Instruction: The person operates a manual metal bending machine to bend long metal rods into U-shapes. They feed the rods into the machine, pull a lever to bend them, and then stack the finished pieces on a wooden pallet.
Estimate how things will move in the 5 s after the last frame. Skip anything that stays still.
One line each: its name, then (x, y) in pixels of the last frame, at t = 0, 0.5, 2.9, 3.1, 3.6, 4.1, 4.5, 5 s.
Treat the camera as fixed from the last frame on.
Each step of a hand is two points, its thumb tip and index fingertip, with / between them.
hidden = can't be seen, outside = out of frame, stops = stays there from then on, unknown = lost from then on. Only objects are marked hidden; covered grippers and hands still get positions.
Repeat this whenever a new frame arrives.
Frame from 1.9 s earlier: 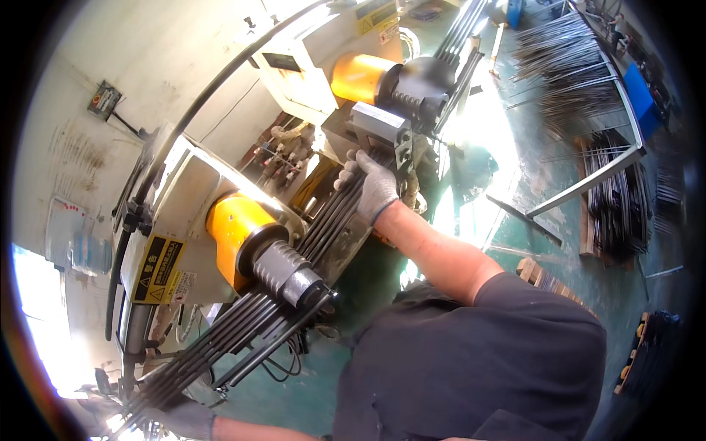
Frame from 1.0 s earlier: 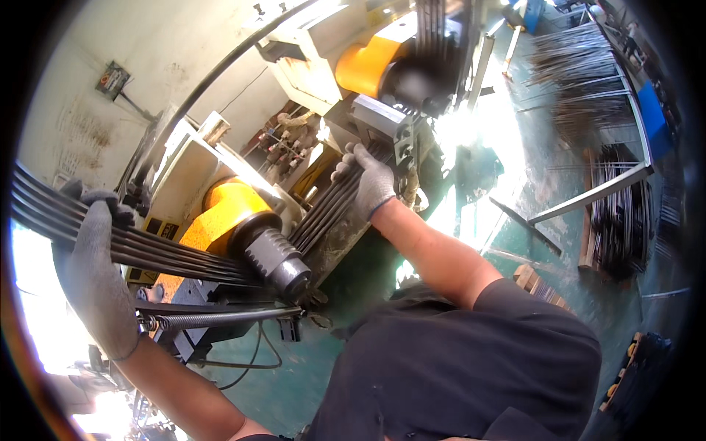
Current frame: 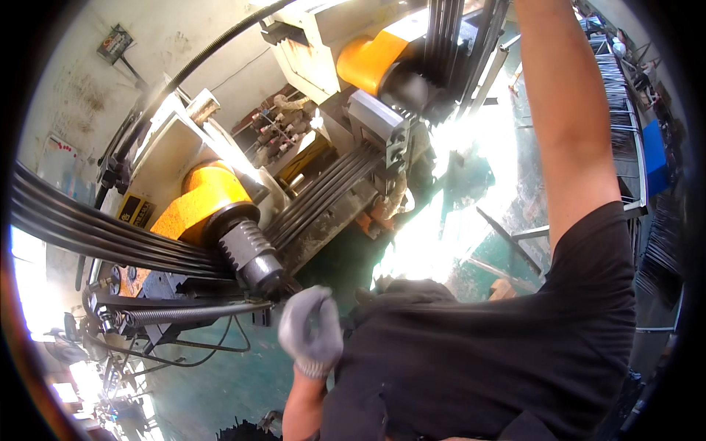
bundle of black metal rods: (329, 196) (348, 180) (473, 346) (534, 387) (594, 329) (576, 340) (556, 343) (541, 350)
left hand: (323, 301)/(318, 289) (302, 233)/(313, 221) (408, 341)/(411, 338) (467, 374)/(467, 371) (568, 316)/(567, 320) (562, 311)/(563, 316) (550, 306)/(550, 310) (515, 305)/(516, 307)
right hand: outside outside (381, 7)/(379, 22) (375, 208)/(383, 222) (469, 394)/(475, 386) (488, 391)/(491, 386) (485, 376)/(486, 373) (479, 353)/(475, 347)

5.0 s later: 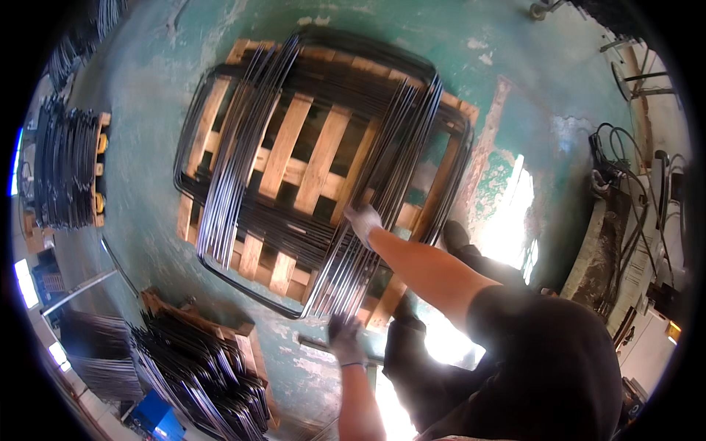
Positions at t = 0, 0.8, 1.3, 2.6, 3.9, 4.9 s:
left hand: (350, 324)/(337, 315) (517, 200)/(504, 182) (554, 66)/(542, 58) unknown
right hand: (349, 208)/(356, 211) (646, 86)/(636, 97) unknown

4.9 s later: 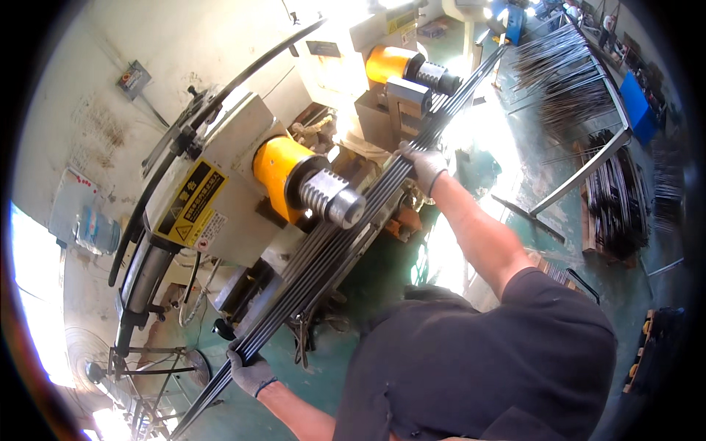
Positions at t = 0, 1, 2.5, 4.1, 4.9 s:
bundle of black metal rods: (364, 215) (371, 186) (241, 320) (377, 162) (375, 157)
left hand: (226, 352)/(230, 343) (252, 316)/(259, 304) (195, 415)/(199, 408) (302, 314)/(303, 306) (270, 338)/(278, 318)
right hand: (403, 144)/(400, 149) (383, 151)/(387, 154) (481, 212)/(476, 224) (466, 225)/(468, 232) (411, 164)/(405, 167)

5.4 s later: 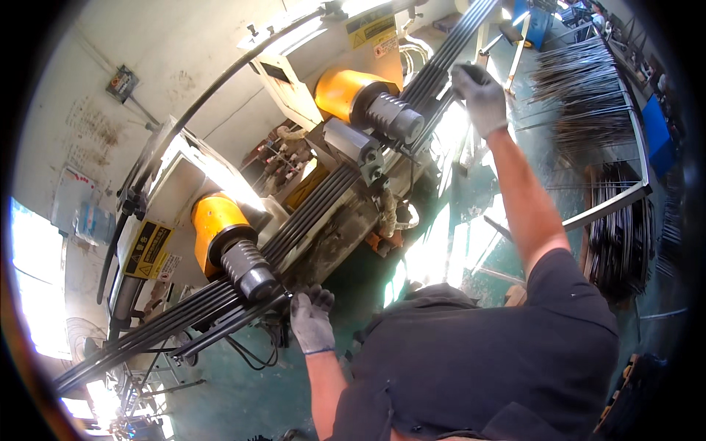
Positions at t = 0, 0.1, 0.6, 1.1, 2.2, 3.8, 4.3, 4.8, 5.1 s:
bundle of black metal rods: (317, 206) (318, 202) (319, 207) (315, 207) (327, 192) (326, 216) (340, 217) (489, 363) (570, 370)
left hand: (299, 296)/(307, 290) (286, 279)/(296, 271) (296, 256)/(306, 243) (283, 225)/(287, 213) (282, 227)/(283, 220) (297, 231)/(292, 229) (301, 237)/(303, 237) (425, 354)/(426, 351) (515, 367)/(516, 362)
right hand: (457, 71)/(453, 70) (469, 34)/(474, 33) outside outside outside unknown

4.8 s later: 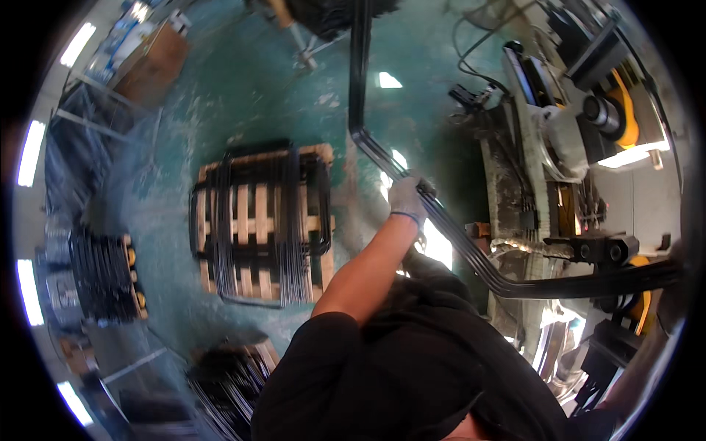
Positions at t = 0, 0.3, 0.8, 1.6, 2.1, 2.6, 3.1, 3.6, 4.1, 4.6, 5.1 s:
bundle of black metal rods: (425, 198) (285, 268) (181, 339) (211, 269) (224, 248) (207, 179) (207, 179) hidden hidden hidden hidden
bundle of black metal rods: hidden hidden hidden hidden hidden hidden hidden hidden outside outside (347, 2)
left hand: (419, 173)/(422, 176) (301, 232)/(306, 236) (256, 324)/(253, 324) (258, 319)/(253, 317) (277, 315)/(270, 314) (327, 253)/(323, 245) (318, 157)/(317, 150) (296, 79)/(294, 77) (316, 39)/(314, 40) (329, 10)/(330, 10) outside

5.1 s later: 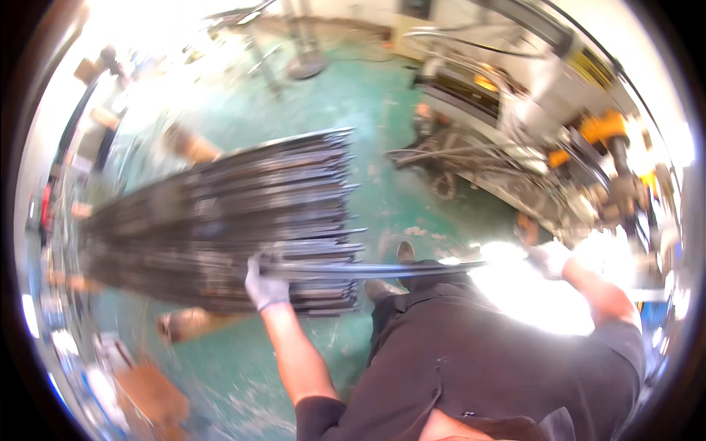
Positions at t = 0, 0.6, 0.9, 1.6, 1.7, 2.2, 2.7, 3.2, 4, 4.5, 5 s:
bundle of black metal rods: (314, 270) (481, 255) (546, 214) (582, 176) (586, 175) (589, 175) (594, 184) (602, 185) (586, 171) (566, 172) (546, 165)
left hand: (254, 256)/(261, 254) (291, 210)/(296, 202) (496, 153)/(491, 145) (498, 74)/(499, 72) (477, 60)/(480, 60) (491, 88)/(497, 96) (498, 94)/(503, 99) (476, 84)/(484, 86) (445, 77)/(455, 80) (323, 54)/(329, 51) (331, 53)/(332, 49)
right hand: (530, 269)/(528, 266) (570, 268)/(571, 262) (578, 247)/(575, 237) (609, 221)/(607, 222) (615, 219)/(613, 218) (615, 196)/(611, 198) (606, 189)/(599, 196) (617, 203)/(615, 204) (620, 216)/(614, 213) (560, 298)/(554, 295) (549, 301)/(546, 300)

